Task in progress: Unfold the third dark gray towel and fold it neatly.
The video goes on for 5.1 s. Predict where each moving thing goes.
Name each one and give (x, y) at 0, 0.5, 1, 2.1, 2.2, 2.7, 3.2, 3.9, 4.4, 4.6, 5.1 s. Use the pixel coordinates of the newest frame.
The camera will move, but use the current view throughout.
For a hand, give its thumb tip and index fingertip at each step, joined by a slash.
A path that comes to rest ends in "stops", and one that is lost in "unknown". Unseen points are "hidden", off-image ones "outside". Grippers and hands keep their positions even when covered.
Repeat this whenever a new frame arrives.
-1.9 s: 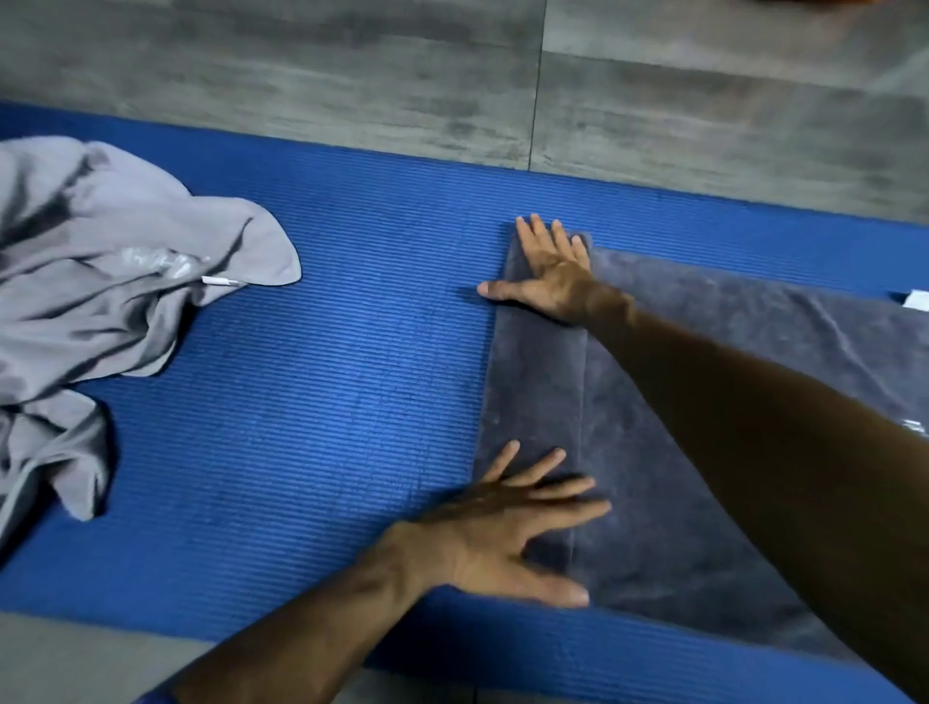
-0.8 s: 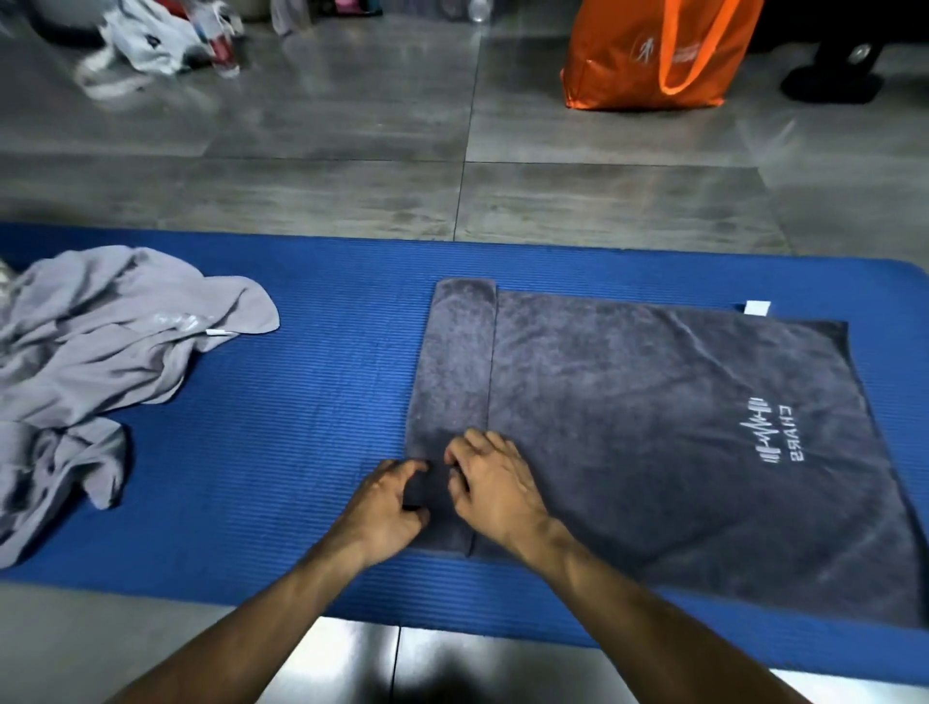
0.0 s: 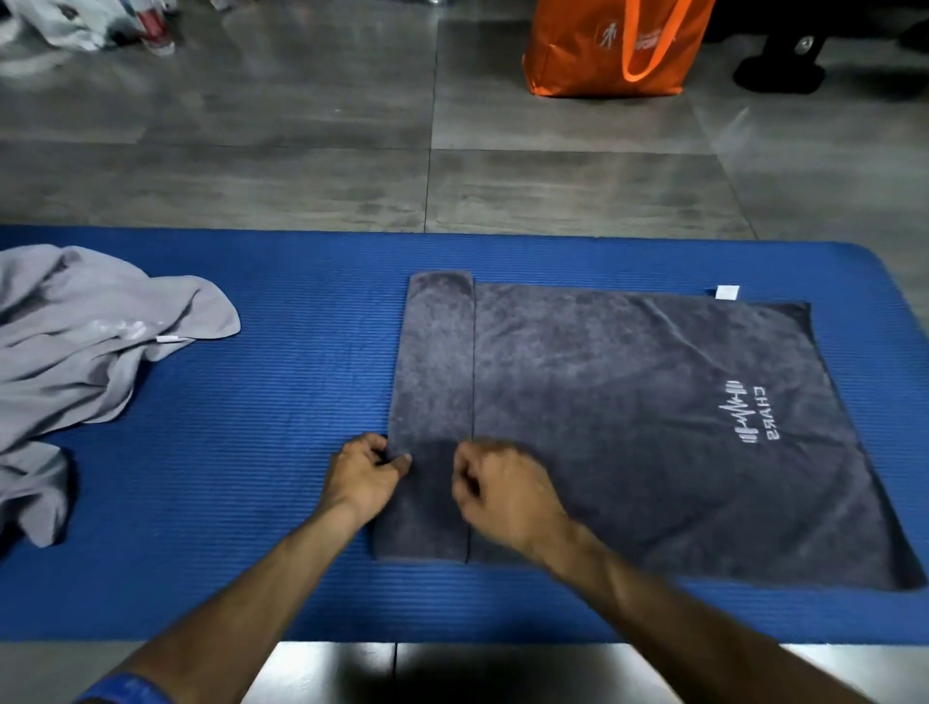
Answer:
dark gray towel with white logo: (631, 428) (593, 412) (549, 402) (630, 426) (631, 428) (632, 431) (618, 423) (580, 400) (590, 409) (596, 413) (595, 423)
left hand: (408, 458)/(395, 459) (404, 455)/(391, 469) (362, 460)/(341, 461) (459, 583)/(467, 529) (447, 582)/(459, 545) (474, 533)/(465, 523) (485, 505)/(493, 450) (426, 435)/(411, 396) (449, 527)/(460, 484) (425, 486)/(410, 459) (430, 506)/(418, 484)
right hand: (460, 477)/(463, 475) (390, 366)/(409, 366) (358, 357)/(378, 370) (495, 473)/(501, 467) (493, 507)/(494, 489) (508, 449)/(517, 449) (458, 349)/(467, 312) (437, 307)/(441, 307) (477, 486)/(481, 456) (465, 529)/(471, 505) (453, 476)/(455, 475)

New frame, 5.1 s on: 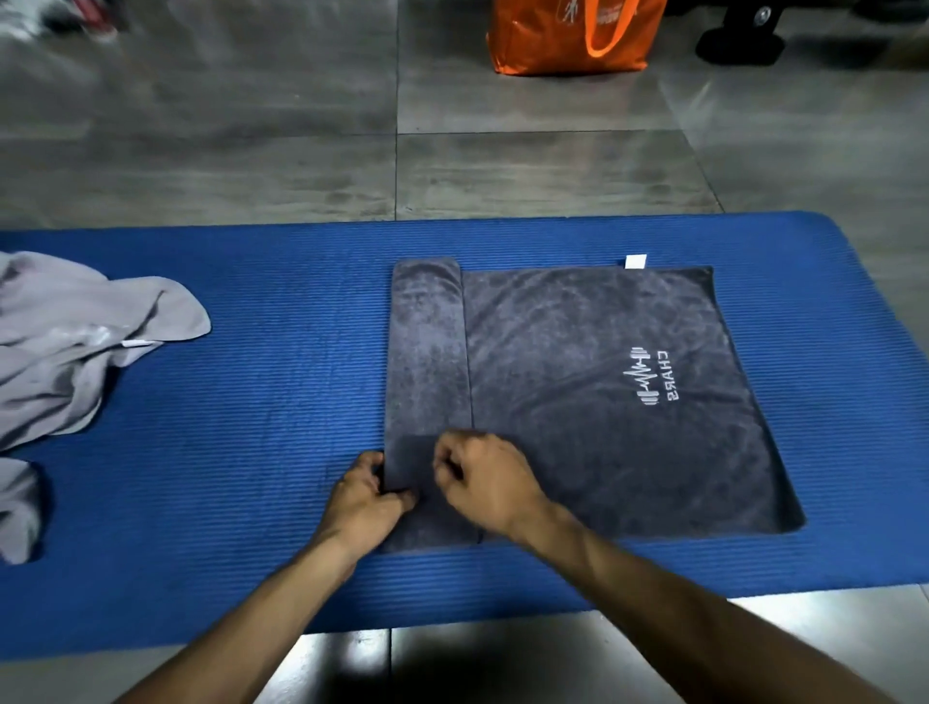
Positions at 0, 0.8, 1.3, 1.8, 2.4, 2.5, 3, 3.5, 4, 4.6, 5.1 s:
dark gray towel with white logo: (573, 399) (566, 401) (570, 397) (562, 387) (563, 400) (565, 404) (577, 401) (596, 400) (623, 398) (623, 399) (576, 413)
left hand: (417, 492)/(403, 472) (447, 365)/(448, 318) (438, 367)/(452, 352) (453, 389)/(450, 351) (458, 466)/(447, 424) (455, 473)/(446, 432) (423, 484)/(405, 479) (468, 501)/(461, 456) (524, 555)/(530, 493) (511, 500)/(514, 488) (468, 483)/(466, 475)
right hand: (437, 461)/(439, 459) (497, 348)/(494, 328) (475, 273)/(477, 270) (498, 351)/(508, 319) (680, 462)/(716, 437) (698, 466)/(735, 443) (423, 437)/(426, 438) (455, 407)/(475, 400) (560, 453)/(574, 444) (518, 427)/(523, 412) (431, 405)/(450, 394)

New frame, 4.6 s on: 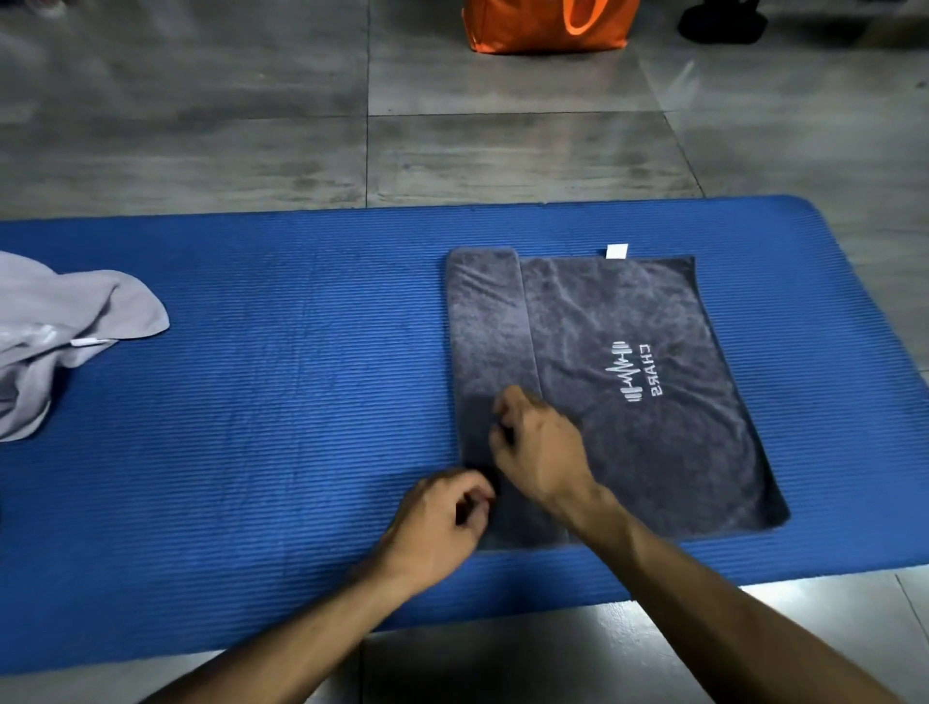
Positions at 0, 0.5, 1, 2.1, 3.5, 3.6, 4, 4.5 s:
dark gray towel with white logo: (599, 392) (552, 407) (496, 423) (490, 421) (546, 418) (549, 423) (546, 425) (399, 434)
left hand: (485, 499)/(488, 486) (441, 482)/(440, 473) (381, 524)/(381, 470) (416, 444)/(405, 397) (499, 488)/(493, 444) (471, 494)/(458, 450) (478, 519)/(471, 506) (237, 399)/(237, 368)
right hand: (492, 423)/(497, 408) (401, 402)/(423, 389) (428, 502)/(419, 456) (368, 315)/(375, 271) (508, 401)/(519, 393) (515, 425)/(527, 417) (504, 473)/(508, 463) (423, 489)/(415, 475)

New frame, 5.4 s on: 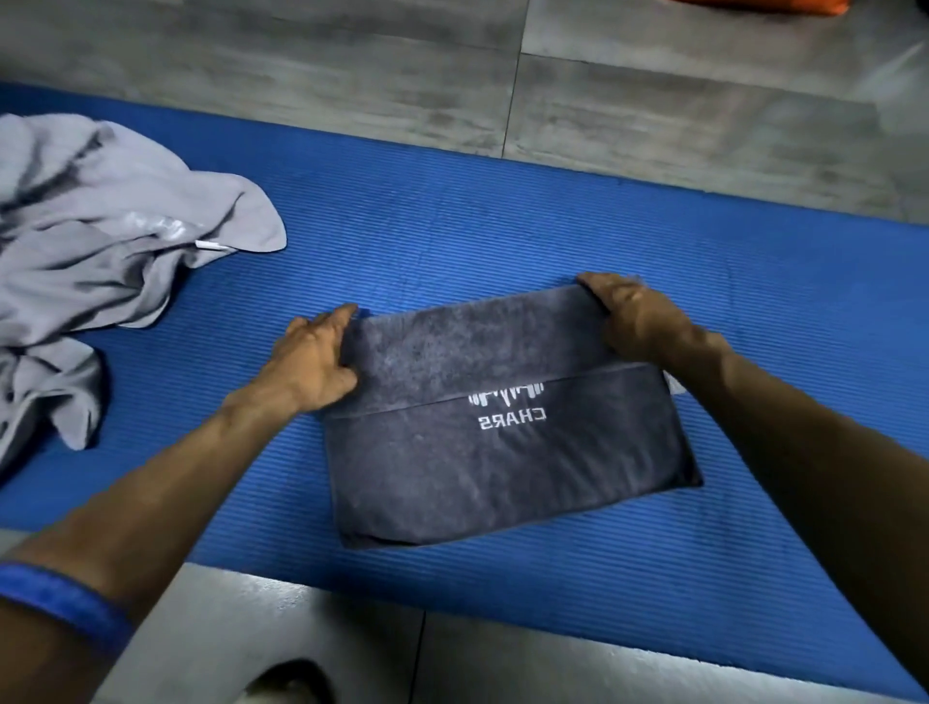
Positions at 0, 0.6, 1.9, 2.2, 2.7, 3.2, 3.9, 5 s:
dark gray towel with white logo: (504, 414) (510, 440) (511, 472) (509, 477) (559, 412) (558, 417) (560, 412) (585, 507)
left hand: (354, 375)/(348, 318) (328, 444)/(326, 408) (386, 489)/(366, 425) (380, 500)/(356, 463) (421, 529)/(482, 487) (440, 491)/(440, 432) (466, 513)/(485, 462) (499, 589)/(531, 538)
right hand: (598, 323)/(587, 283) (680, 384)/(678, 356) (621, 446)/(613, 385) (641, 414)/(634, 396) (708, 374)/(704, 361) (705, 348)/(711, 343) (625, 369)/(636, 334) (527, 627)/(532, 537)

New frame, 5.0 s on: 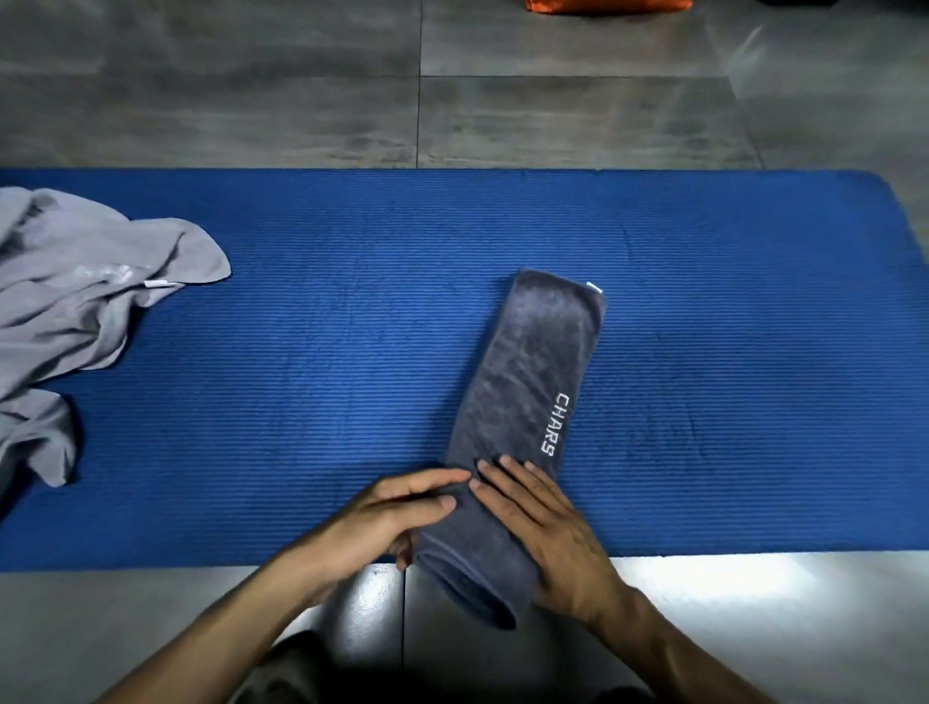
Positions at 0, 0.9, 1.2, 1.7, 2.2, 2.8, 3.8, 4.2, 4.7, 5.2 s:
dark gray towel with white logo: (515, 435) (535, 432) (540, 416) (533, 414) (531, 413) (529, 416) (525, 458) (530, 455) (524, 445) (499, 430)
left hand: (449, 511)/(472, 468) (496, 505)/(500, 481) (517, 474)/(508, 448) (488, 423)/(476, 453) (490, 416)/(480, 411) (454, 444)/(515, 400) (467, 526)/(495, 445) (506, 425)/(496, 420) (504, 403)/(485, 414) (473, 412)/(446, 389)
right hand: (486, 548)/(479, 473) (543, 517)/(530, 508) (560, 453)/(550, 429) (560, 418)/(549, 438) (567, 415)/(572, 455) (568, 427)/(576, 420) (552, 528)/(551, 485) (570, 443)/(581, 412) (516, 453)/(515, 396) (508, 416)/(540, 373)

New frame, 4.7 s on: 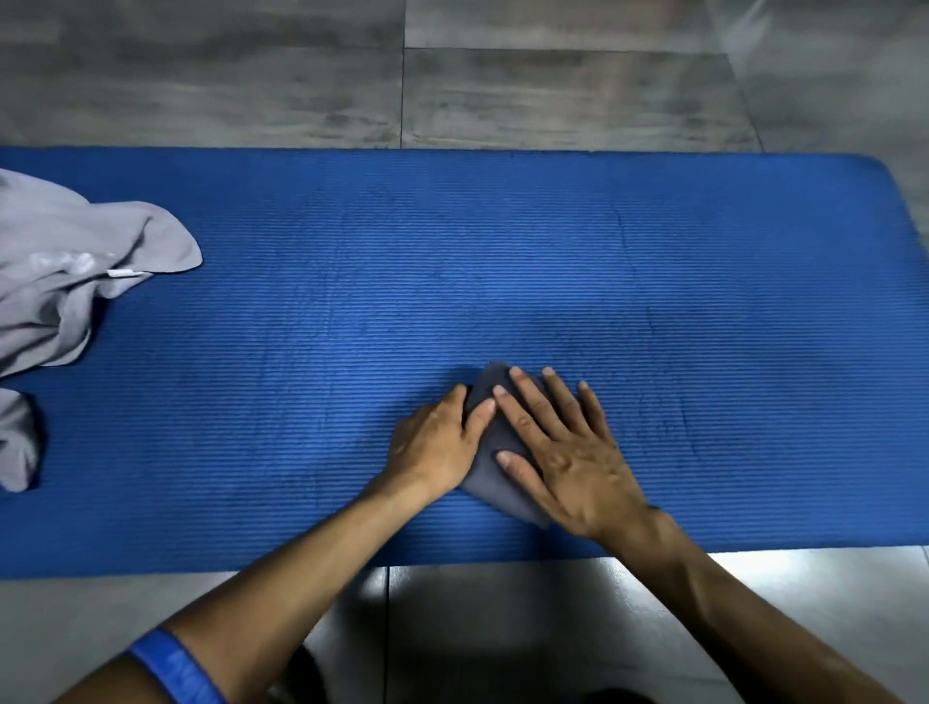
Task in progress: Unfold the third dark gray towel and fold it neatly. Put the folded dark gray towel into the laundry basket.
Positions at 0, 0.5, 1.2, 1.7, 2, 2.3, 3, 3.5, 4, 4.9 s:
dark gray towel with white logo: (511, 443) (485, 429) (477, 421) (473, 430) (469, 434) (487, 410) (496, 422) (488, 408) (476, 386) (327, 53)
left hand: (490, 400)/(471, 410) (458, 409)/(429, 385) (472, 449)/(466, 382) (469, 432)/(433, 381) (485, 431)/(463, 402) (472, 455)/(464, 361) (460, 466)/(483, 401) (474, 415)/(463, 388) (467, 404)/(450, 371) outside/(282, 43)
right hand: (503, 453)/(502, 392) (494, 414)/(528, 368) (477, 441)/(498, 386) (488, 439)/(506, 377) (488, 426)/(516, 368) (509, 427)/(546, 337) (510, 476)/(504, 374) (520, 359)/(489, 377) (508, 376)/(503, 362) outside/(386, 43)

